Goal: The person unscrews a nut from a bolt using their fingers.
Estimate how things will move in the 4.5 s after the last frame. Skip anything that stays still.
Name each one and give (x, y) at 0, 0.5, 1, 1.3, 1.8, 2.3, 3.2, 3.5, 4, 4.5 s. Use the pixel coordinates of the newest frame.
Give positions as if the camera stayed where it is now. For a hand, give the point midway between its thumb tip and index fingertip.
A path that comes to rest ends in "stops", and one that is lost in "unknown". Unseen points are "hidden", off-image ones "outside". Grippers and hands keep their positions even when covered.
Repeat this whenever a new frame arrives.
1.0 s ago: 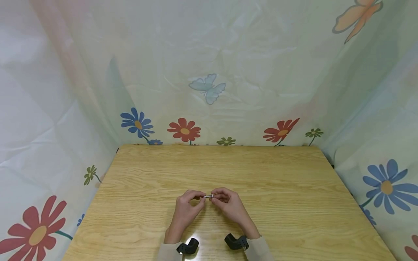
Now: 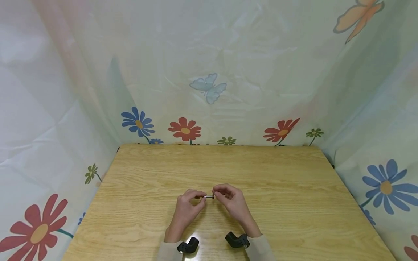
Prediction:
silver metal bolt: (208, 197) (207, 196) (207, 198) (208, 196) (208, 196) (208, 196) (206, 193) (204, 192) (204, 190) (207, 192)
small silver nut: (214, 196) (213, 195) (214, 197) (214, 196) (214, 196) (214, 195) (222, 192) stops

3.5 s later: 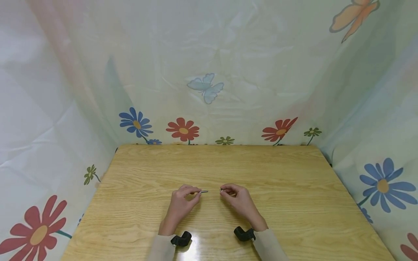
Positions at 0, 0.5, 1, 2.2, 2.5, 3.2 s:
silver metal bolt: (202, 191) (202, 190) (205, 192) (211, 194) stops

